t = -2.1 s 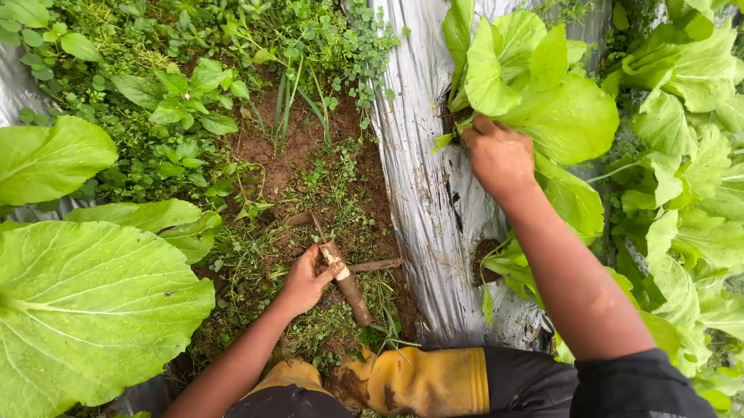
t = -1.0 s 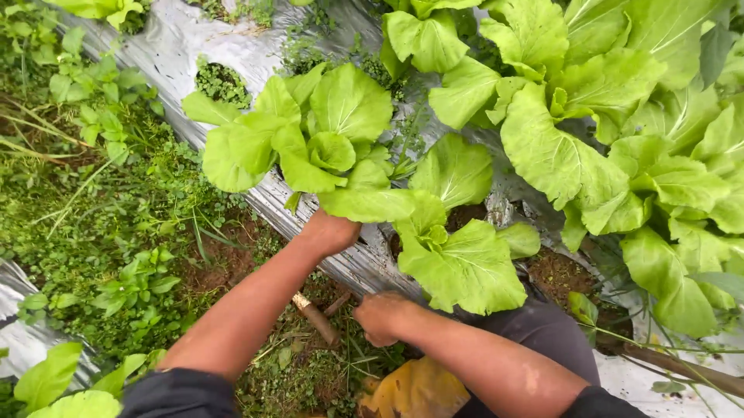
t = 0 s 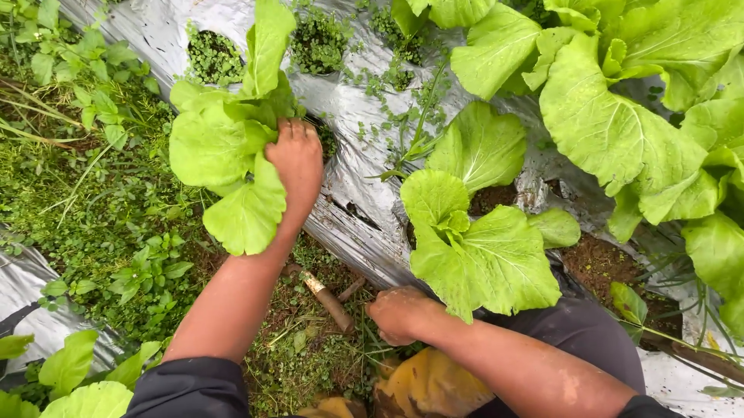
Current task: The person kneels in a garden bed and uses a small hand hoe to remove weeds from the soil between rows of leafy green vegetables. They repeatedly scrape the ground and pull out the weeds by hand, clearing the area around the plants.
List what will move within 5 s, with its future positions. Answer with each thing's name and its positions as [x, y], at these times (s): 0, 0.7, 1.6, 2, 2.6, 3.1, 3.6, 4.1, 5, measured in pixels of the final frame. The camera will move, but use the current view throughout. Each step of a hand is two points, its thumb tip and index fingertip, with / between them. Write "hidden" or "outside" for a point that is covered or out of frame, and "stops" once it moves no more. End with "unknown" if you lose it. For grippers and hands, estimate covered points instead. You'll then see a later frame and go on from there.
handful of small green weeds: hidden hidden hidden hidden hidden hidden hidden [368, 104] [414, 89]
left hand: [285, 144]/[291, 124] [329, 139]/[317, 105] [289, 134]/[310, 122] [322, 146]/[321, 145] [315, 148]/[324, 143] [345, 152]/[352, 156] [346, 143]/[363, 139] [383, 116]/[372, 91] [404, 116]/[415, 96]
right hand: [393, 325]/[377, 319] [380, 331]/[376, 317] [381, 333]/[372, 318] [379, 336]/[372, 317] [380, 335]/[369, 315] [378, 338]/[371, 318] [376, 338]/[373, 319] [371, 341]/[369, 320] [377, 340]/[379, 322]

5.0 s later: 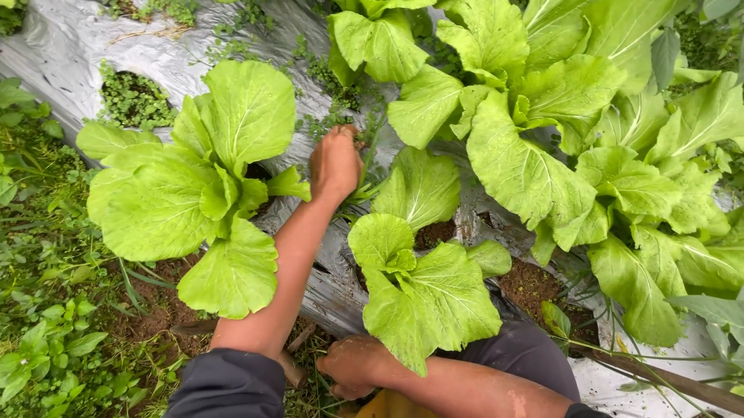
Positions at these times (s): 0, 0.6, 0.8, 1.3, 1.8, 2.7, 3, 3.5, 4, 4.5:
handful of small green weeds: [352, 135] [366, 114] [361, 115] [332, 118] [351, 184] hidden hidden hidden hidden hidden
left hand: [344, 160]/[354, 141] [367, 121]/[367, 125] [353, 141]/[362, 133] [324, 126]/[328, 119] [354, 203]/[354, 185] [343, 189]/[336, 180] [346, 178]/[342, 169] [343, 165]/[344, 158] [304, 229]/[310, 219] [368, 168]/[368, 162]
right hand: [333, 392]/[334, 370] [330, 398]/[326, 373] [330, 396]/[328, 372] [333, 399]/[327, 373] [328, 397]/[324, 376] [325, 400]/[320, 379] [326, 401]/[322, 380] [325, 400]/[320, 378] [322, 398]/[319, 377] [321, 407]/[317, 387]

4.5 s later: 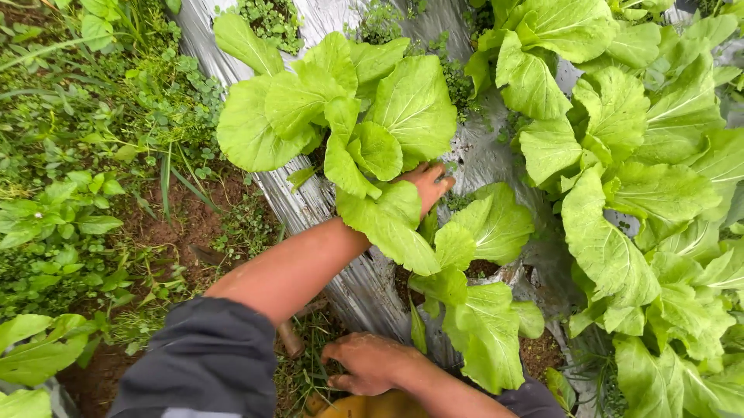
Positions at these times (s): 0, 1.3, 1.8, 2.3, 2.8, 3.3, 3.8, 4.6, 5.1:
clump of leafy weeds with soil: hidden hidden hidden hidden hidden hidden hidden [396, 62] [421, 96]
left hand: [450, 178]/[444, 172] [442, 200]/[454, 194] [452, 196]/[456, 188] [454, 167]/[439, 192] [437, 173]/[412, 177] [444, 138]/[424, 137] [413, 104]/[395, 98] [382, 47]/[385, 52] [439, 97]/[429, 91]

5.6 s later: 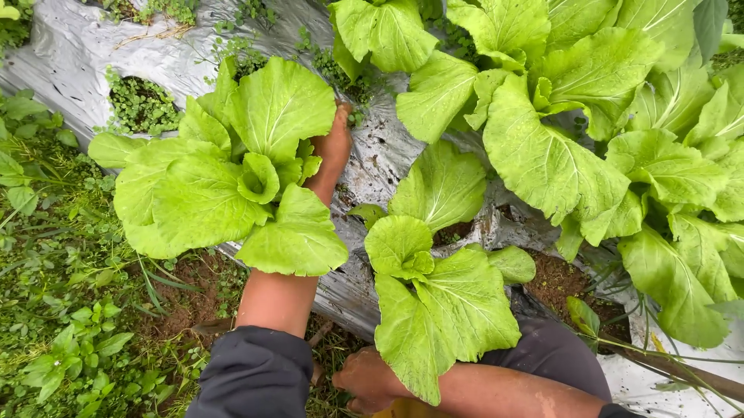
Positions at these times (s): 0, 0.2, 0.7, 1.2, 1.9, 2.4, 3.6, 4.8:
clump of leafy weeds with soil: [352, 115] [340, 115] [348, 118] [350, 119] [353, 120] [355, 116] [346, 116] [308, 359]
left hand: [342, 106]/[343, 133] [345, 115]/[344, 138] [337, 111]/[340, 128] [335, 130]/[339, 121] [353, 134]/[350, 108] [342, 112]/[343, 126] [345, 135]/[342, 97] [311, 382]/[314, 351]
right hand: [351, 409]/[345, 386] [354, 410]/[343, 386] [352, 409]/[346, 386] [351, 411]/[338, 386] [352, 409]/[345, 387] [348, 415]/[341, 391] [354, 412]/[339, 389] [332, 381]/[329, 363]

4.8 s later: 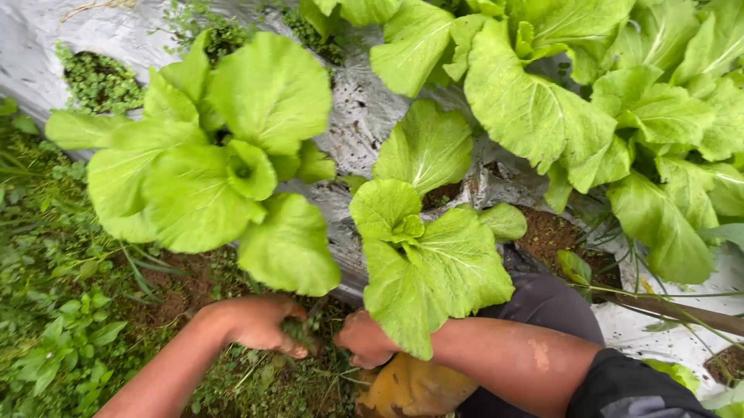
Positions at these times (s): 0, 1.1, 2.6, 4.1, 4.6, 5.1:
small hand hoe with wooden handle: hidden [224, 321] [273, 333] [109, 256] [151, 279] [179, 305]
left hand: [306, 353]/[308, 324] [194, 349]/[205, 362] [122, 236]/[130, 221] [170, 238]/[177, 239] [175, 252]/[179, 251] [137, 269]/[126, 265]
right hand: [328, 351]/[325, 335] [255, 347]/[264, 313] [304, 361]/[315, 353] [148, 270]/[155, 259] [186, 289]/[191, 283] [206, 314]/[222, 313]

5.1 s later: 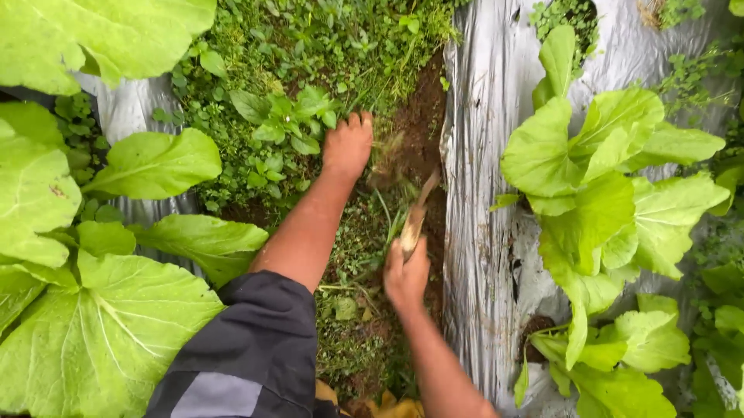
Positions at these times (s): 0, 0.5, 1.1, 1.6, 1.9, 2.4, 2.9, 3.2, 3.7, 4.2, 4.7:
small hand hoe with wooden handle: [414, 221] [411, 153] [439, 109] [430, 109] [420, 120] [416, 154] [429, 126] [410, 173] [443, 177] [426, 166] [432, 107]
left hand: [360, 127]/[359, 116] [362, 136]/[369, 127] [353, 141]/[361, 129] [352, 150]/[360, 132] [355, 159]/[361, 150] [365, 196]/[365, 185] [362, 292]/[366, 289] [373, 313]/[372, 284] [362, 288]/[360, 278] stops
right hand: [396, 239]/[399, 249] [406, 170]/[385, 191] [424, 124]/[427, 121] [416, 122]/[416, 128] [402, 141]/[403, 155] [407, 167]/[395, 187] [425, 144]/[409, 170] [407, 191]/[395, 217] [422, 199]/[421, 212] [405, 187]/[398, 202] [417, 127]/[402, 151]

